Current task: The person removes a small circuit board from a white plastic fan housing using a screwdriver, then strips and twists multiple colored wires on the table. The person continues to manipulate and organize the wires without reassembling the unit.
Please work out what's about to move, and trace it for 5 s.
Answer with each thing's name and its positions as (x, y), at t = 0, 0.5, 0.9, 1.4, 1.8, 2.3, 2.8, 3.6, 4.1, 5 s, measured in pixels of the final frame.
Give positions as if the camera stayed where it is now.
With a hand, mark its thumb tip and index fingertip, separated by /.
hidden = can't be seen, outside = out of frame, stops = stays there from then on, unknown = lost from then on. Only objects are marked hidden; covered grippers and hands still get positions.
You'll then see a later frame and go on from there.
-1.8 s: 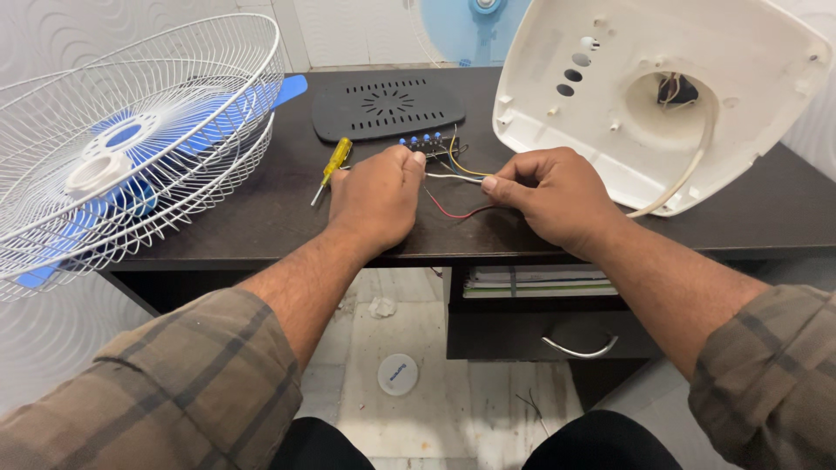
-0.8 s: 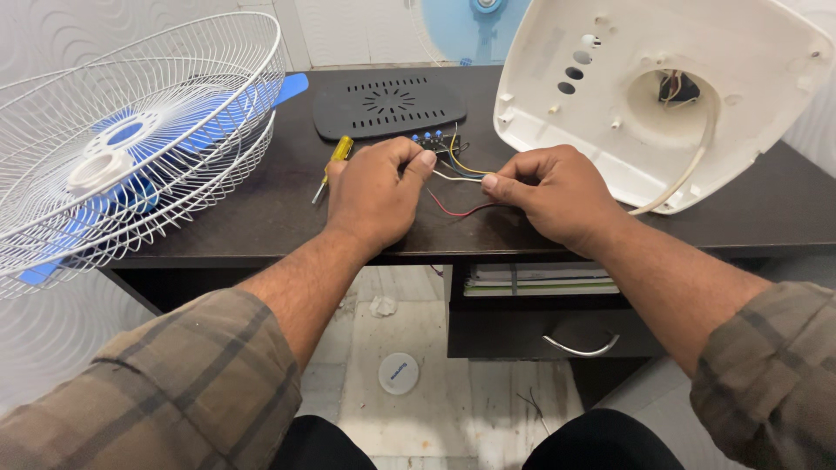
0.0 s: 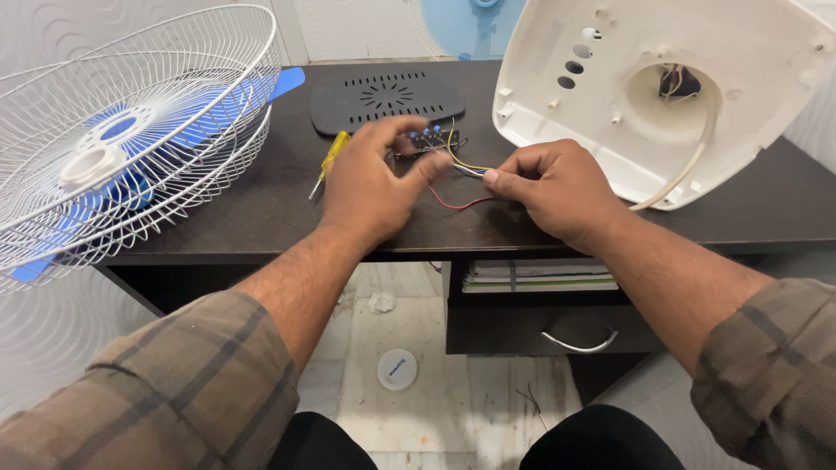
left hand: (440, 152)/(418, 144) (429, 151)/(420, 159) (392, 133)/(388, 170) (439, 165)/(427, 169) (406, 134)/(401, 148) (433, 160)/(421, 165) (403, 137)/(406, 158) (418, 148)/(412, 160) (417, 138)/(402, 178) (428, 152)/(413, 179)

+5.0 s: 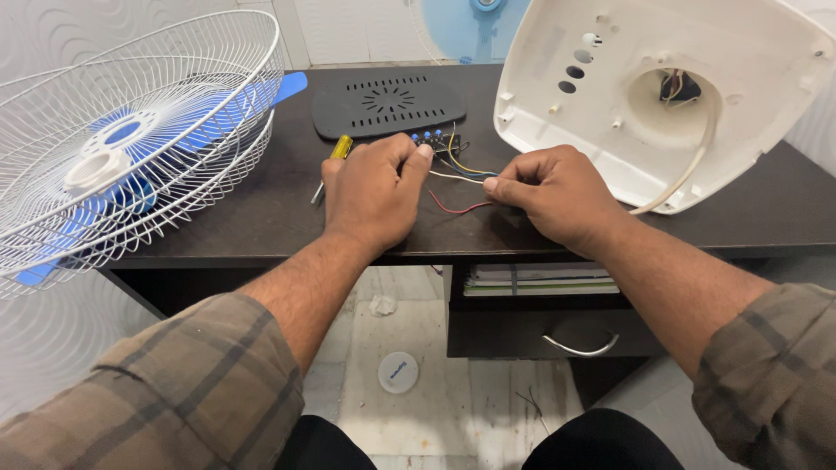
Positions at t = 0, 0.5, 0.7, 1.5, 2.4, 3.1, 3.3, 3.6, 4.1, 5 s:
left hand: (427, 153)/(413, 180) (411, 128)/(399, 183) (443, 164)/(429, 165) (447, 165)/(424, 168) (442, 171)/(445, 178) (422, 150)/(417, 169) (411, 143)/(407, 163) (403, 133)/(406, 152) (449, 164)/(431, 140) (427, 157)/(418, 165)
right hand: (488, 187)/(495, 204) (489, 182)/(497, 202) (490, 182)/(496, 200) (502, 158)/(503, 180) (482, 199)/(487, 197) (482, 205)/(489, 199) (481, 204)/(488, 200) (481, 195)/(486, 179) (491, 167)/(490, 189) (484, 177)/(489, 199)

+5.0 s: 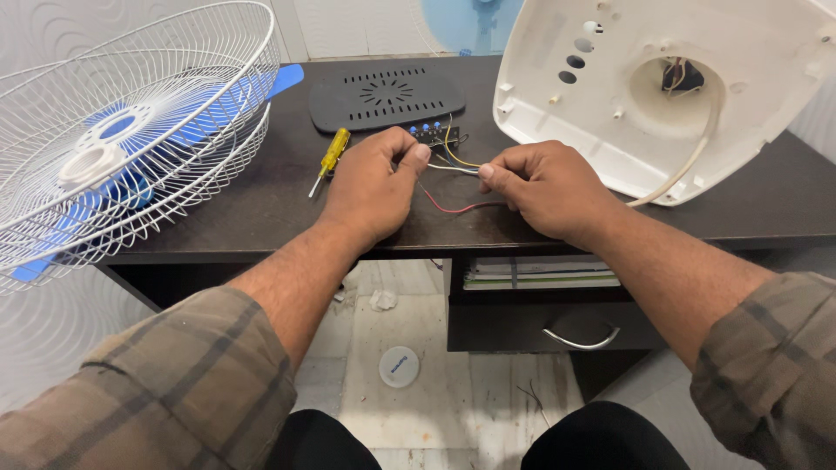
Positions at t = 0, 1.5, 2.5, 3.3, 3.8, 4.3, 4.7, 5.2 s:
bundle of colored wires: (462, 170) (471, 170) (483, 164) (480, 168) (499, 170) (477, 172) (461, 170) (464, 165)
left hand: (424, 152)/(415, 160) (419, 143)/(401, 145) (387, 153)/(373, 124) (436, 171)/(400, 132) (486, 215)/(492, 182) (490, 224)/(477, 178) (485, 214)/(468, 170) (448, 177)/(429, 179)
right hand: (482, 173)/(487, 195) (508, 174)/(504, 165) (528, 156)/(521, 139) (519, 161)/(523, 155) (515, 167)/(514, 153) (501, 171)/(498, 163) (477, 183)/(481, 176) (484, 168)/(497, 173)

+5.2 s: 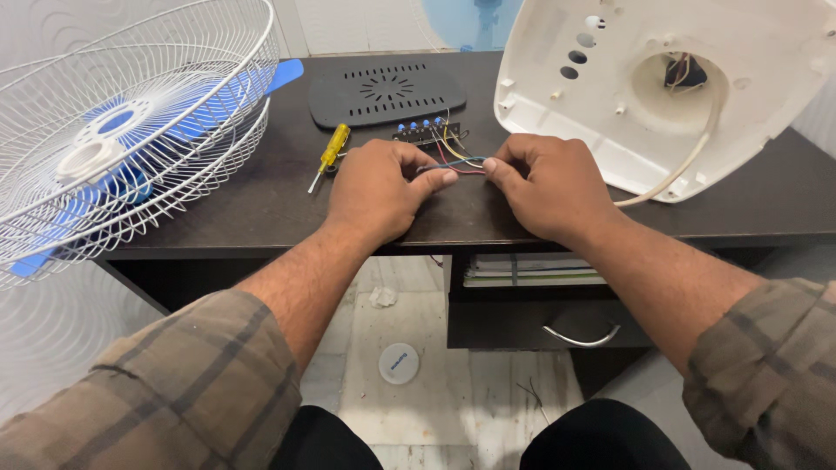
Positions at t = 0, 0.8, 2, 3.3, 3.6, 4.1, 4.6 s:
left hand: (448, 176)/(429, 177) (438, 172)/(432, 174) (464, 194)/(457, 195) (462, 188)/(450, 189) (456, 179)/(449, 190) (438, 152)/(424, 198) (452, 178)/(443, 190)
right hand: (485, 167)/(498, 171) (480, 176)/(484, 159) (472, 206)/(464, 185) (474, 198)/(479, 193) stops

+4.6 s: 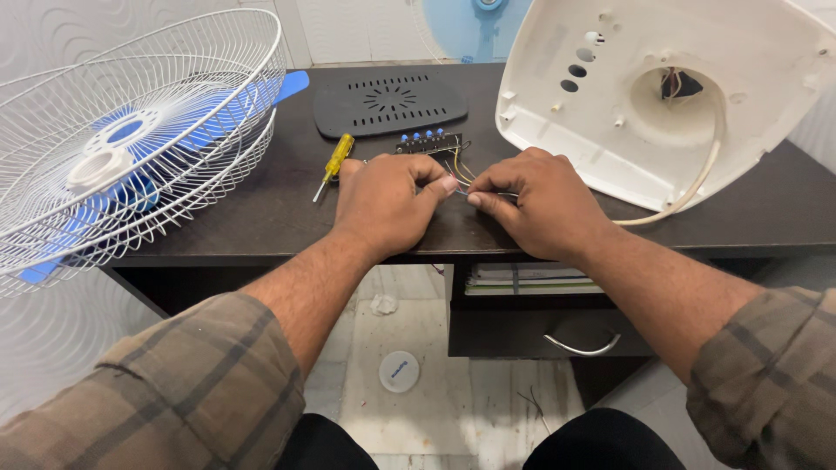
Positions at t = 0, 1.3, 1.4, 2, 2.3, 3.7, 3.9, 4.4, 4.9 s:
left hand: (452, 184)/(443, 196) (443, 169)/(428, 195) (435, 159)/(420, 191) (438, 169)/(431, 189) (421, 147)/(412, 187) (452, 180)/(445, 174) (444, 170)/(440, 175) (422, 155)/(432, 168) (403, 133)/(398, 185)
right hand: (473, 202)/(475, 194) (475, 201)/(478, 192) (475, 200)/(478, 191) (478, 200)/(479, 191) (485, 193)/(486, 187) (477, 182)/(479, 189) (478, 179)/(482, 188) (486, 175)/(494, 186) (491, 172)/(500, 186)

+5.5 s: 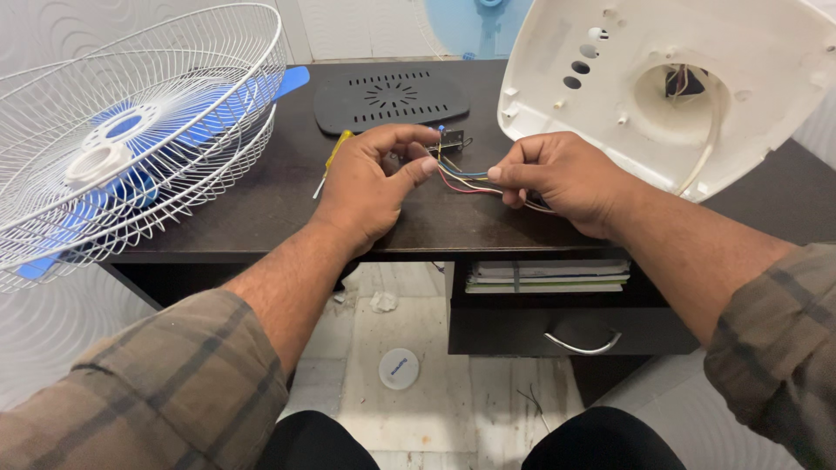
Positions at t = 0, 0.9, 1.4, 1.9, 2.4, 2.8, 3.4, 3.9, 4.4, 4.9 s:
left hand: (436, 169)/(436, 145) (430, 160)/(420, 178) (404, 122)/(406, 172) (433, 160)/(426, 174) (407, 136)/(394, 176) (401, 124)/(404, 177) (434, 175)/(405, 144) (439, 179)/(422, 133) (428, 161)/(424, 169) (425, 147)/(416, 169)
right hand: (492, 175)/(504, 188) (493, 176)/(506, 188) (496, 174)/(507, 186) (493, 178)/(506, 190) (492, 181)/(503, 192) (493, 162)/(490, 198) (480, 208)/(482, 191) (479, 206)/(478, 194) (482, 197)/(483, 198) (481, 193)/(482, 198)

